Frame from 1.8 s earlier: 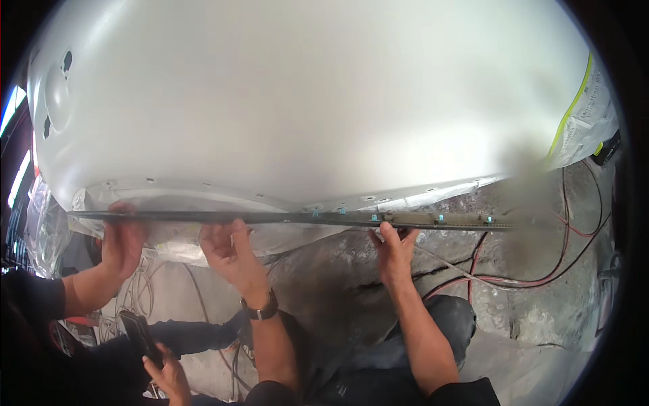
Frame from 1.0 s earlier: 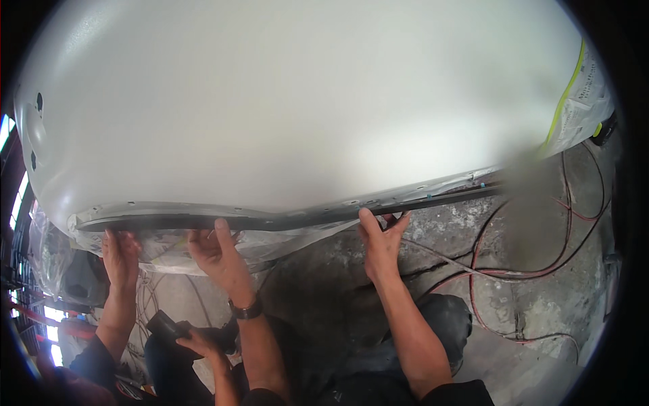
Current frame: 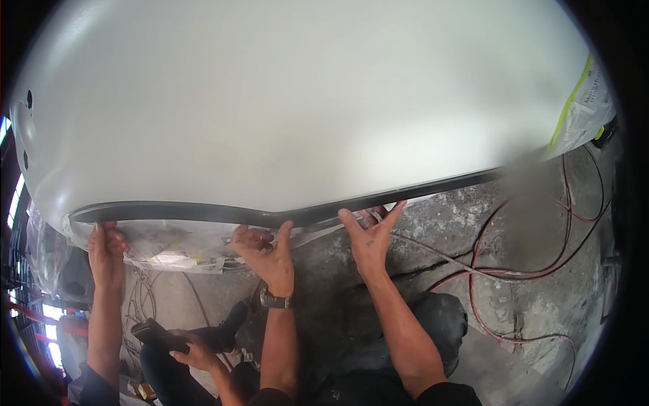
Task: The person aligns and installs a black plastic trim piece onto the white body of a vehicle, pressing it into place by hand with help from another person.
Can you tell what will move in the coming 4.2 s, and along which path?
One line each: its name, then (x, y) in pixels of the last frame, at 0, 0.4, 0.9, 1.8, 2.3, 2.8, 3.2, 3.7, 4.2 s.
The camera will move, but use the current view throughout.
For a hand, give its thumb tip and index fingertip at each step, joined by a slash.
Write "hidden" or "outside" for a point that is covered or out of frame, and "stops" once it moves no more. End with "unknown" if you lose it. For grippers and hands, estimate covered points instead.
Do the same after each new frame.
black plastic trim piece: (276, 219) (279, 219) (278, 208) (280, 208) (277, 212) (282, 210) stops
left hand: (286, 226)/(242, 223) (293, 224)/(220, 224) (287, 223)/(221, 217) (270, 232)/(224, 215) (266, 235)/(222, 217) (269, 236)/(223, 217) stops
right hand: (340, 213)/(398, 203) (349, 212)/(403, 200) (361, 202)/(410, 194) (362, 202)/(407, 190) (357, 206)/(396, 186) (362, 205)/(411, 194) (359, 205)/(407, 192) (358, 204)/(402, 186) (361, 204)/(402, 186)

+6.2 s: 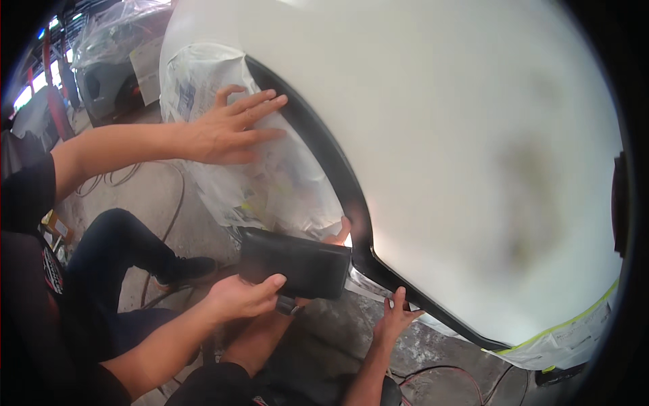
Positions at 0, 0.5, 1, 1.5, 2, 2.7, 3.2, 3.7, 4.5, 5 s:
left hand: (348, 252)/(351, 219) (343, 257)/(345, 219) (343, 255)/(343, 216) (345, 258)/(346, 217) (349, 257)/(348, 216) (349, 259)/(348, 216) (348, 255)/(350, 217) (346, 243)/(348, 213) (347, 211)/(324, 142) (354, 212)/(320, 136)

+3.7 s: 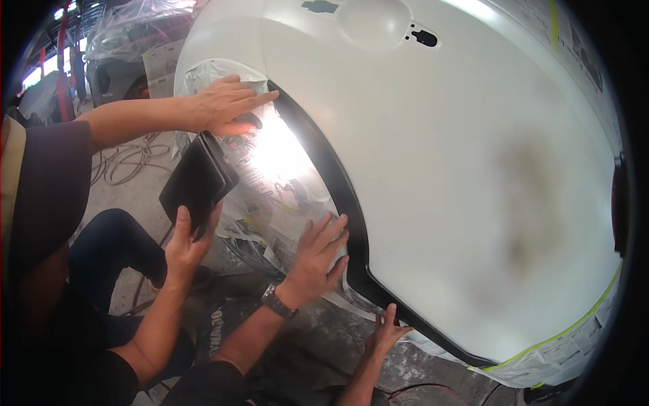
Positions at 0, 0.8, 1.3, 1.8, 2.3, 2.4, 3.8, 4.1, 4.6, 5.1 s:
left hand: (343, 259)/(346, 232) (346, 231)/(331, 167) (352, 232)/(328, 162) (353, 231)/(330, 167) (355, 228)/(332, 167) (356, 229)/(334, 168) (347, 224)/(324, 162) unknown
right hand: (393, 307)/(412, 324) (396, 309)/(411, 319) (400, 315)/(415, 324) (401, 323)/(416, 324) outside/(403, 405) outside (334, 357)/(335, 343) (396, 327)/(395, 324) (413, 321)/(403, 320) (413, 320)/(400, 320)

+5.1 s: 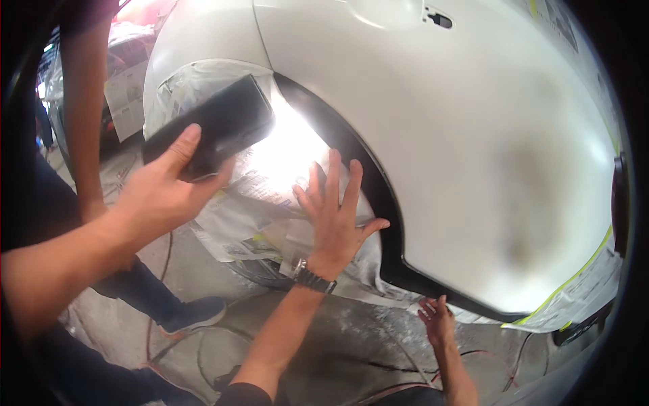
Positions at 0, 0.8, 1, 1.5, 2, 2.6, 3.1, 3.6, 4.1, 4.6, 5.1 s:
left hand: (384, 226)/(358, 162) (390, 225)/(368, 162) (391, 225)/(368, 161) (389, 223)/(364, 163) (381, 216)/(362, 162) (292, 115)/(275, 75) (288, 109)/(269, 77) (314, 115)/(289, 81) (325, 134)/(294, 90) (355, 207)/(322, 174) (378, 231)/(358, 187)
right hand: (445, 297)/(432, 300) (451, 295)/(438, 298) (450, 295)/(436, 297) (380, 280)/(387, 243) (369, 244)/(389, 205) (357, 252)/(381, 206) (350, 250)/(373, 206) (350, 252)/(374, 205) (349, 253)/(372, 205) (354, 247)/(373, 203) (361, 251)/(379, 205)

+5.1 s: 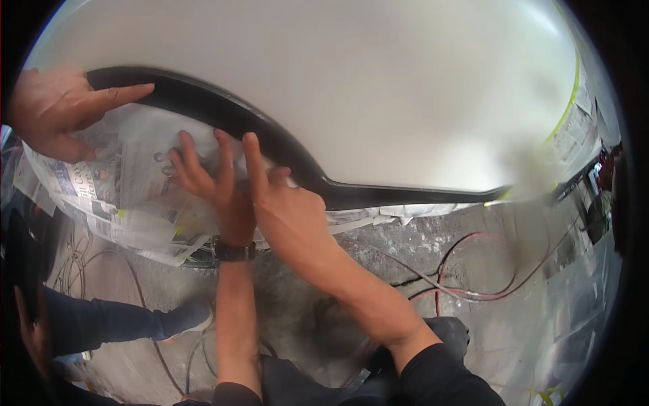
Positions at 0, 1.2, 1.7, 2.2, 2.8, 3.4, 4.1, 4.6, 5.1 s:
black plastic trim piece: (307, 173) (306, 183) (307, 184) (306, 173) (323, 168) (337, 168) (342, 165) (336, 168) (298, 184)
left hand: (279, 164)/(224, 129) (269, 159)/(222, 122) (264, 155)/(219, 118) (272, 154)/(219, 114) (296, 167)/(233, 120) (297, 171)/(241, 118) stops
right hand: (271, 196)/(259, 136) (477, 195)/(480, 203) (482, 190)/(478, 194) (476, 187)/(481, 195) (459, 197)/(479, 199) (461, 195)/(481, 198) (462, 194)/(481, 198) (451, 201)/(469, 197) (395, 238)/(396, 209)

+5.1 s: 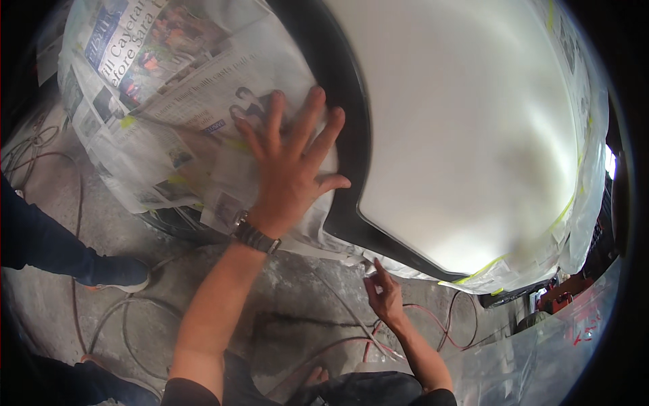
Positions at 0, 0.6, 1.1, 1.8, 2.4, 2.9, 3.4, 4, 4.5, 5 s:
right hand: (368, 281)/(381, 257) (348, 211)/(380, 166) (362, 200)/(382, 153) (365, 197)/(379, 148) (371, 202)/(379, 151) (365, 234)/(366, 192) (347, 255)/(353, 216) (355, 252)/(362, 213) (361, 231)/(366, 187) (365, 204)/(373, 151)

